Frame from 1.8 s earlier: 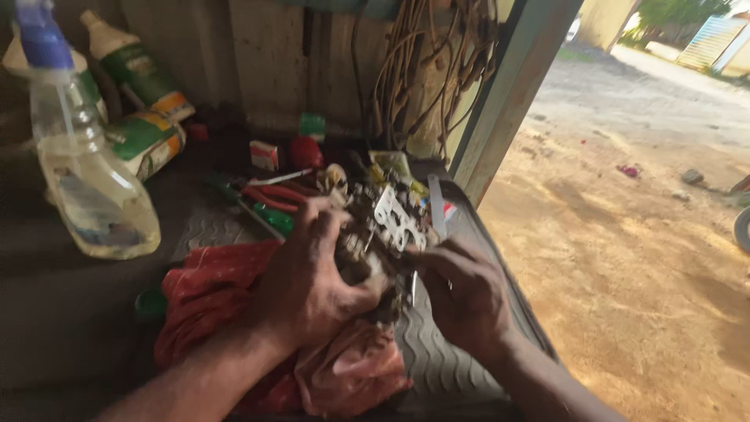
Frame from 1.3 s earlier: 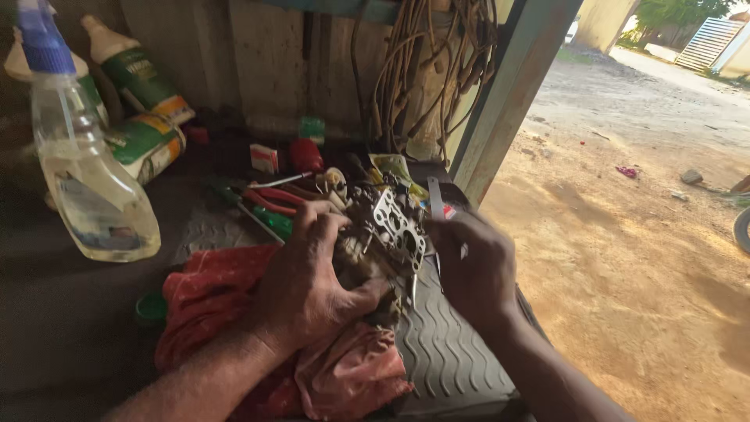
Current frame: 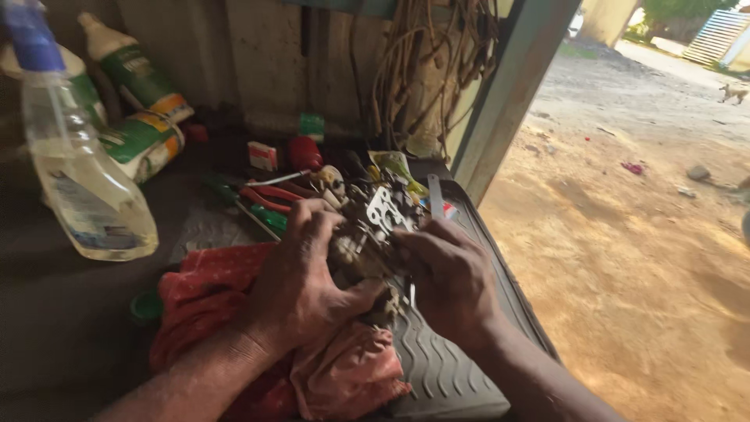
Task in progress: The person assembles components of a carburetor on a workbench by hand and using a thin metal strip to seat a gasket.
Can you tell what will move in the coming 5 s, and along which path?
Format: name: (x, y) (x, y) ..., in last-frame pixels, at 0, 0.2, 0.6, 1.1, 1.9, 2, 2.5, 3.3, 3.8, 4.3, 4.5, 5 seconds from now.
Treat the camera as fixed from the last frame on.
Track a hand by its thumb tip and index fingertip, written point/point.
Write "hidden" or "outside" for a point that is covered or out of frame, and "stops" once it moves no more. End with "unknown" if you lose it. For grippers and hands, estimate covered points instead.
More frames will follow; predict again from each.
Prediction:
metal carburetor: (369, 244) (369, 246) (369, 247) (370, 249) (372, 241) (372, 240) (366, 245) (365, 244) (360, 242) (360, 256) (360, 250) (357, 248)
small dark piece of sandpaper: (399, 236) (399, 239) hidden hidden hidden (410, 248) (408, 252) hidden hidden hidden hidden hidden
left hand: (381, 278)/(342, 212) (380, 284)/(348, 218) (380, 291)/(346, 221) (379, 291)/(343, 222) (388, 291)/(347, 208) (384, 289)/(345, 208) (378, 290)/(341, 208) (380, 321)/(343, 212) (373, 316)/(340, 212) stops
right hand: (411, 238)/(398, 233) (411, 233)/(403, 225) (407, 241)/(392, 232) (404, 253)/(393, 238) (416, 232)/(408, 220) (416, 242)/(407, 234) (423, 248)/(416, 239) (412, 237)/(406, 229) (398, 244)/(382, 227) (392, 231)/(377, 218) (393, 237)/(372, 218) (389, 232)/(372, 221)

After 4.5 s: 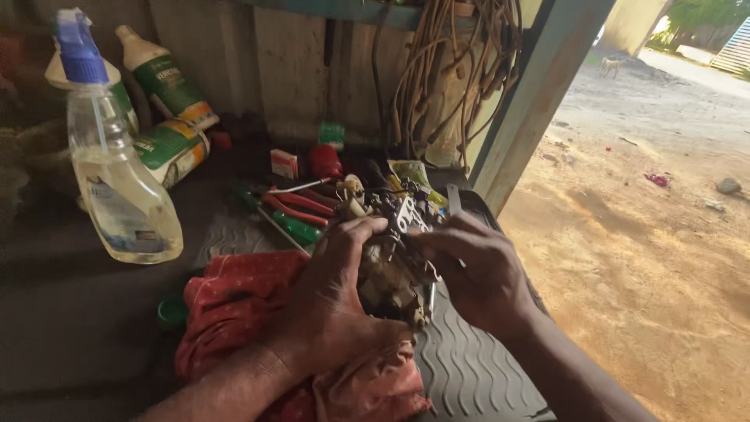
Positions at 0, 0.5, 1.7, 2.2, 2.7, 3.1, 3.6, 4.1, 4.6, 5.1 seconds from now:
metal carburetor: (394, 256) (390, 254) (392, 258) (402, 254) (405, 249) (410, 246) (392, 240) (394, 240) (385, 237) (384, 243)
small dark piece of sandpaper: hidden hidden hidden hidden (527, 209) (479, 217) (422, 225) (418, 226) (400, 202) (403, 213)
left hand: (405, 323)/(378, 213) (406, 324)/(390, 214) (408, 317)/(385, 209) (403, 325)/(389, 212) (408, 330)/(385, 211) (415, 329)/(385, 208) (412, 281)/(382, 204) (400, 286)/(383, 208) (397, 284)/(381, 207) (393, 288)/(381, 214)
right hand: (427, 244)/(407, 225) (422, 239)/(406, 227) (425, 229)/(410, 220) (440, 227)/(433, 221) (540, 199)/(549, 180) (467, 232)/(465, 223) (432, 216)/(426, 212) (428, 217)/(424, 207) (417, 186)/(411, 183) (406, 214)/(401, 209)

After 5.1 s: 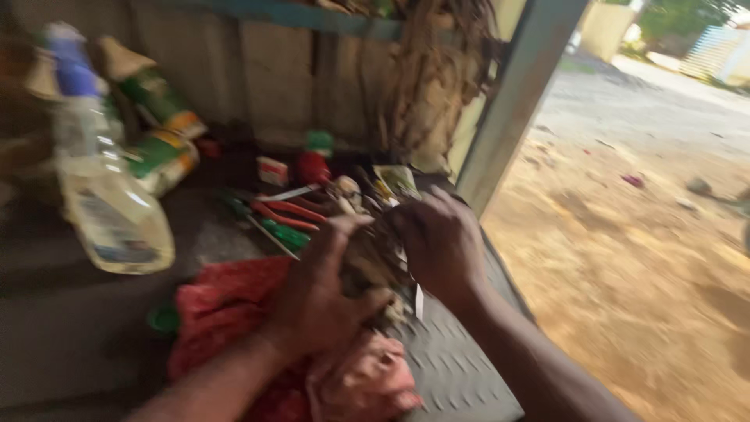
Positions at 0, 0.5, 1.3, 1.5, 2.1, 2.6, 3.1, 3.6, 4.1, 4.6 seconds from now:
small dark piece of sandpaper: (393, 223) hidden hidden hidden (410, 342) (401, 354) stops
thin steel strip (ruler): (466, 244) (466, 244) (466, 244) (466, 244) (466, 244) (466, 244) (479, 248) (480, 252) (587, 243) (566, 324)
right hand: (396, 223)/(391, 218) (423, 283)/(410, 276) (418, 270)/(411, 266) (425, 276)/(414, 265) (416, 310)/(408, 308) (461, 288)/(473, 280) (469, 303)/(487, 301) (479, 305)/(482, 289) (528, 256)/(529, 234) (443, 287)/(441, 247)

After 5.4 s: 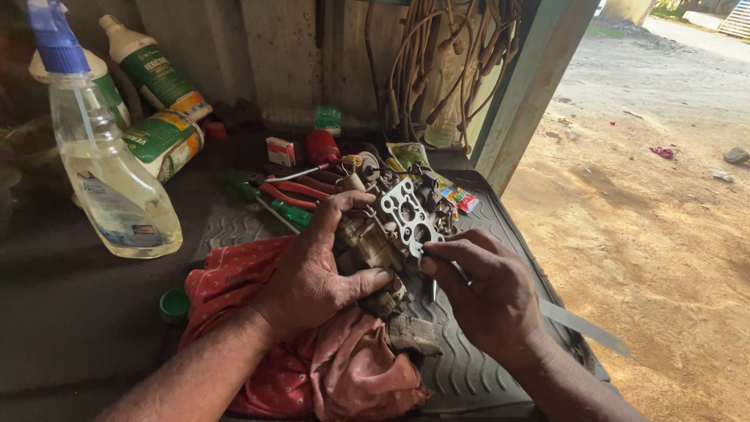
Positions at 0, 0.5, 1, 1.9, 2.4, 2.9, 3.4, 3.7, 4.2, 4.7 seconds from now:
thin steel strip (ruler): (551, 311) (557, 318) (550, 295) (473, 218) (471, 235) (479, 250) (551, 256) (557, 257) (551, 267) (546, 266)
right hand: (427, 264)/(427, 250) (427, 254)/(429, 242) (427, 244)/(432, 231) (423, 239)/(426, 225) (418, 234)/(424, 223) (421, 221)/(426, 216) (455, 257)/(461, 248) (448, 256)/(453, 244) (444, 249)/(451, 247) (444, 245)/(451, 241)

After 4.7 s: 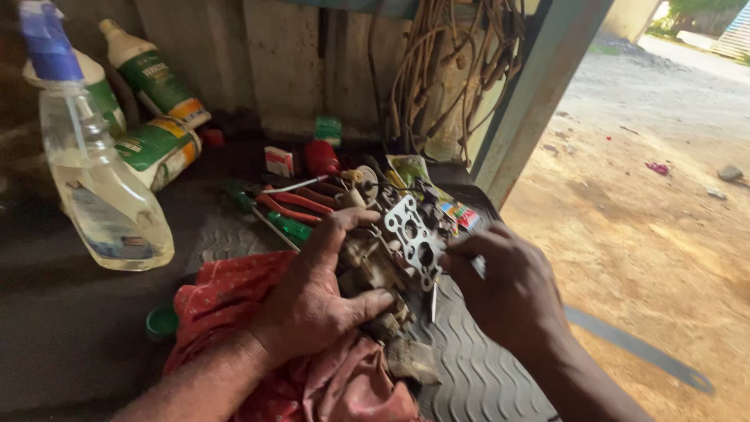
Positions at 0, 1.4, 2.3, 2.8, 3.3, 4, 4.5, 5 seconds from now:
metal carburetor: (393, 250) (395, 247) (393, 252) (392, 248) (369, 236) (381, 245) (383, 248) (386, 248)
small dark piece of sandpaper: (412, 360) (412, 360) (412, 360) (412, 360) (412, 360) hidden hidden (463, 225)
thin steel strip (ruler): (577, 318) (566, 305) (543, 282) (599, 281) (500, 314) (512, 290) stops
left hand: (384, 302)/(373, 217) (385, 298)/(376, 214) (391, 303)/(378, 218) (388, 296)/(371, 217) (367, 275)/(340, 215) (376, 291)/(351, 225) (378, 295)/(350, 229) (384, 296)/(360, 229)
right hand: (442, 261)/(450, 257) (432, 240)/(438, 237) (419, 218)/(426, 207) (459, 273)/(458, 261) (447, 364)/(432, 335) (380, 385)/(387, 368) (411, 384)/(439, 373) (488, 232)/(464, 204)

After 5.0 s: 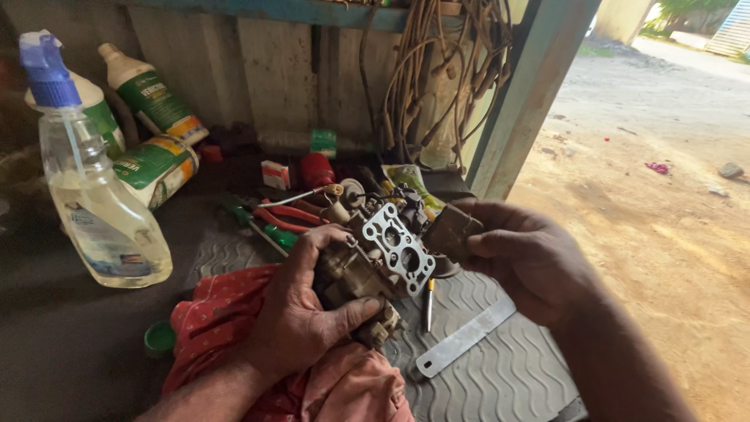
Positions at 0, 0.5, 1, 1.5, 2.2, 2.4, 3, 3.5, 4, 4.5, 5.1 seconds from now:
small dark piece of sandpaper: (451, 233) (435, 219) (386, 230) (391, 231) (391, 238) (381, 217) (396, 243) (387, 240) hidden hidden hidden
left hand: (377, 306)/(351, 240) (377, 304)/(348, 235) (377, 308)/(363, 232) (377, 310)/(366, 230) (376, 302)/(361, 220) (379, 307)/(368, 225) stops
right hand: (478, 239)/(455, 212) (452, 229)/(444, 208) (403, 235)/(384, 214) (408, 229)/(386, 212) (405, 247)/(394, 222) (398, 215)/(388, 193) (419, 244)/(408, 219) (406, 243)/(396, 224) (397, 248)/(376, 223) (421, 288)/(397, 269) (410, 279)/(390, 262)

